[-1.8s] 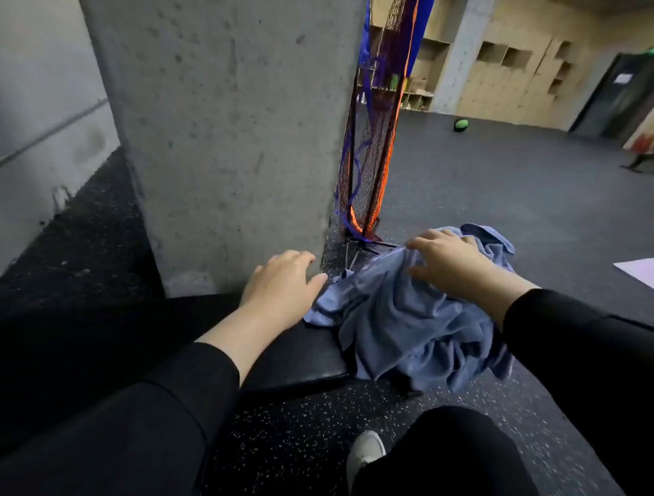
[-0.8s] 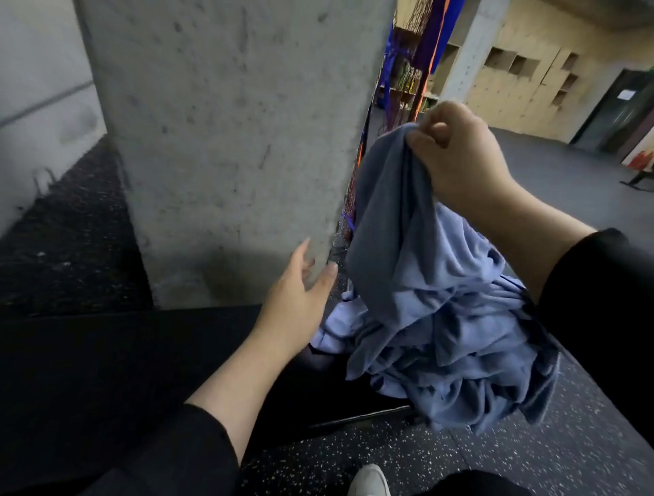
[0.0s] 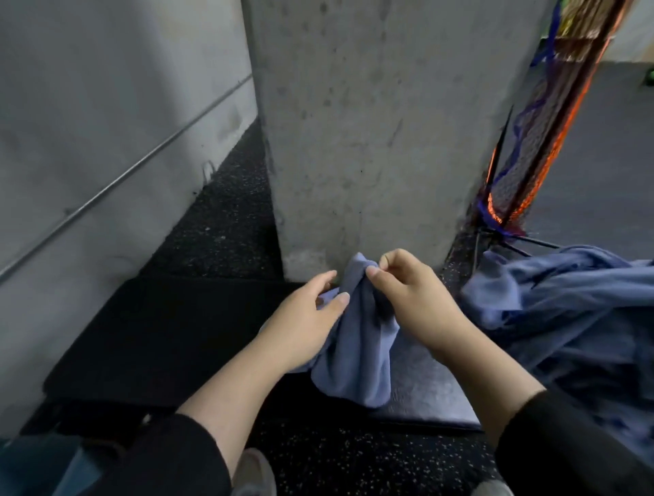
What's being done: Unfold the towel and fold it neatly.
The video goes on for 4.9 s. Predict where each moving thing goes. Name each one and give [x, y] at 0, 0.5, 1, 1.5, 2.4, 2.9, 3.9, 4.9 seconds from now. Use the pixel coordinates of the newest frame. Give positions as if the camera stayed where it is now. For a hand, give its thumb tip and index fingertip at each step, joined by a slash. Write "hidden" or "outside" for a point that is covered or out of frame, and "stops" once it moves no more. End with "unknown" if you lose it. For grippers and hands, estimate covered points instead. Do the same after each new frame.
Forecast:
blue towel: [355, 337] [358, 319] [372, 335] [360, 335] [385, 319] [358, 339] [353, 340] [334, 312]
left hand: [349, 293]/[340, 270] [353, 249]/[354, 272] [381, 288]/[378, 291] [375, 306]/[366, 315] [392, 340]/[391, 284] [348, 286]/[347, 301] [380, 288]/[380, 290] [261, 217]/[263, 254]
right hand: [369, 266]/[381, 279] [393, 280]/[399, 293] [406, 261]/[402, 281] [398, 257]/[387, 267] [388, 266]/[390, 279] [371, 277]/[383, 280] [383, 287]/[379, 288] [415, 314]/[439, 322]

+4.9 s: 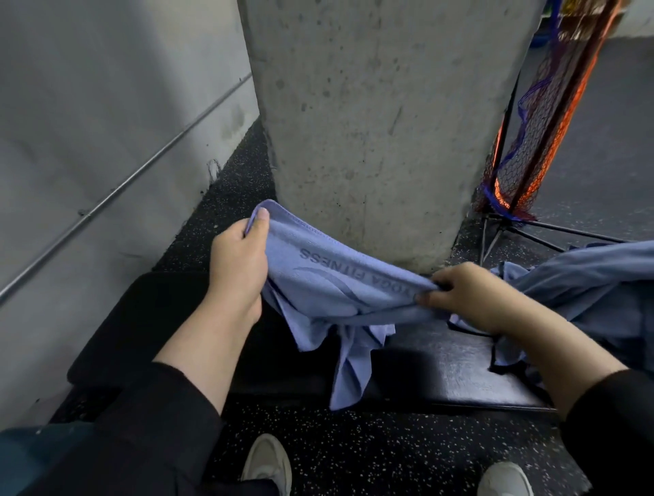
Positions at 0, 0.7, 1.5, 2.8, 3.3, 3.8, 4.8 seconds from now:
blue towel: [337, 297] [367, 301] [352, 315] [349, 322] [348, 317] [363, 334] [360, 317]
left hand: [262, 206]/[265, 243] [284, 229]/[280, 260] [303, 260]/[309, 268] [304, 235]/[309, 241] [305, 242]/[318, 251] [307, 270]/[320, 274] [304, 299]/[314, 301]
right hand: [418, 297]/[443, 304] [473, 226]/[460, 238] [417, 255]/[424, 246] [389, 283]/[393, 295] [407, 236]/[403, 248] [400, 281]/[409, 302] [420, 313]/[412, 297]

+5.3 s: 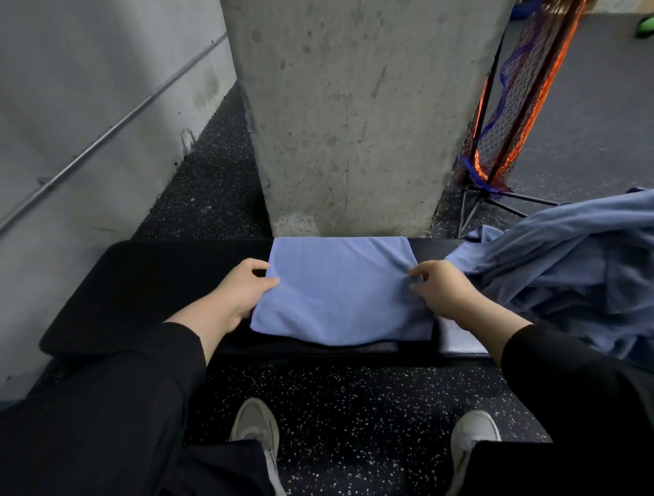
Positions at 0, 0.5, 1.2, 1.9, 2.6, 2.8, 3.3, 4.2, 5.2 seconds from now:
blue towel: [343, 290] [344, 295] [343, 286] [338, 287] [343, 315] [345, 312] [344, 289] [345, 308] [338, 319]
left hand: [276, 278]/[272, 269] [289, 352]/[290, 324] [264, 321]/[269, 333] [259, 245]/[264, 255] [272, 294]/[263, 303] [263, 296]/[255, 308] [270, 224]/[280, 232] [264, 289]/[262, 305] [269, 267]/[265, 284]
right hand: [413, 287]/[411, 281] [412, 358]/[412, 338] [434, 331]/[426, 330] [421, 251]/[416, 265] [410, 293]/[416, 308] [421, 284]/[430, 298] [403, 234]/[399, 239] [411, 286]/[421, 302] [394, 274]/[399, 286]

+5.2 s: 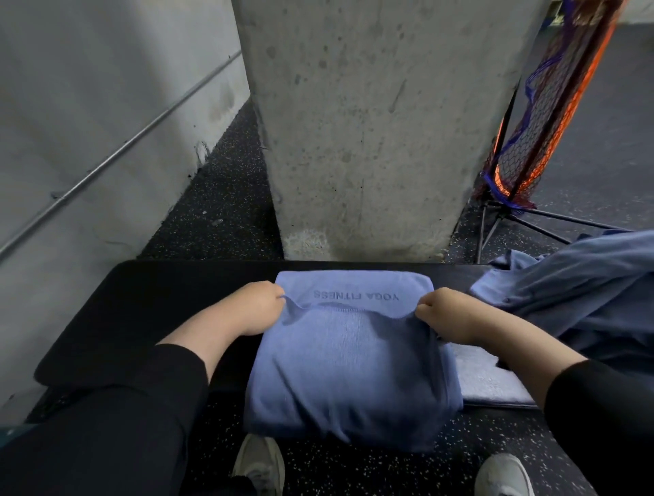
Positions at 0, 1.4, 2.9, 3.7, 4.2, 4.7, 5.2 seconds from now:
blue towel: [353, 353] [356, 350] [445, 387] [349, 337] stops
left hand: [278, 294]/[274, 313] [286, 283]/[294, 264] [155, 176]/[161, 185] [283, 257]/[284, 241] [317, 324]/[317, 292] [343, 398]/[344, 342] [279, 383]/[293, 350]
right hand: [416, 306]/[421, 320] [408, 285]/[409, 271] outside/[649, 142] [404, 249]/[408, 233] [375, 340]/[375, 303] [391, 414]/[382, 370] [422, 398]/[413, 378]

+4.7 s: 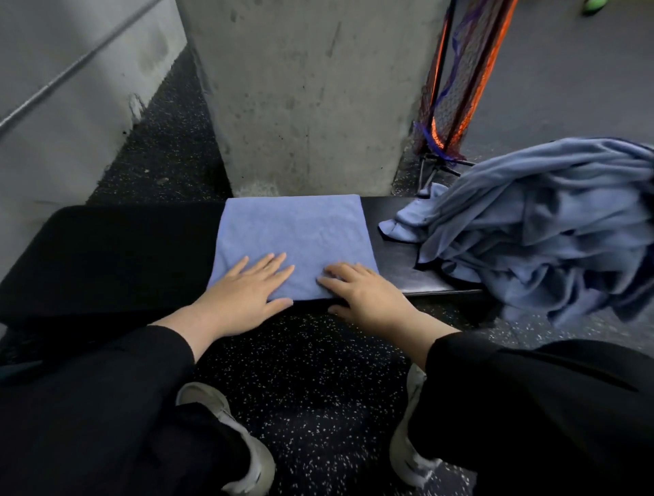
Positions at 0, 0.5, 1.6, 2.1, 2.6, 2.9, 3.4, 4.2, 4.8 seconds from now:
blue towel: [294, 245] [294, 245] [302, 278] [299, 259] [296, 259] [291, 258] [294, 248] [290, 241] [298, 247]
left hand: [291, 299]/[292, 260] [236, 295]/[247, 270] [216, 269]/[217, 279] [212, 231]/[219, 238] [246, 230]/[253, 212] [243, 232]/[253, 218] [250, 260]/[251, 241] [262, 283]/[268, 267] [265, 253]/[259, 259]
right hand: [332, 311]/[325, 280] [355, 295]/[349, 283] [389, 257]/[379, 263] [365, 214]/[365, 223] [332, 226]/[337, 223] [317, 240]/[332, 238] [302, 214]/[286, 207] [317, 286]/[307, 280] [338, 243]/[350, 254]

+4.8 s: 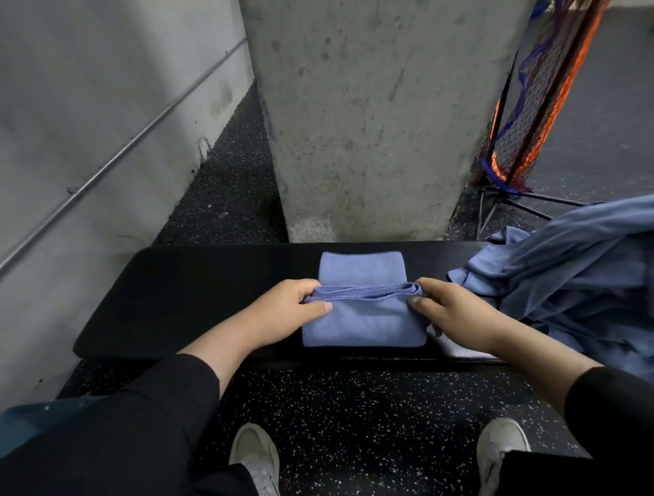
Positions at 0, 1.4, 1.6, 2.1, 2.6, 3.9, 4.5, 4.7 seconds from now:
blue towel: [364, 300] [361, 297] [358, 293] [361, 287] [357, 285] [232, 280] [148, 277] [144, 286]
left hand: [331, 307]/[324, 312] [352, 315]/[347, 285] [349, 335]/[346, 303] [333, 272]/[327, 265] [340, 302]/[335, 264] [227, 287]/[214, 258] [146, 262]/[140, 248] [236, 242]/[238, 228]
right hand: [409, 298]/[422, 311] [400, 332]/[393, 302] [400, 312]/[394, 302] [393, 281]/[397, 268] [384, 301]/[380, 267] [231, 286]/[246, 269] [199, 267]/[207, 267] [289, 278]/[289, 282]

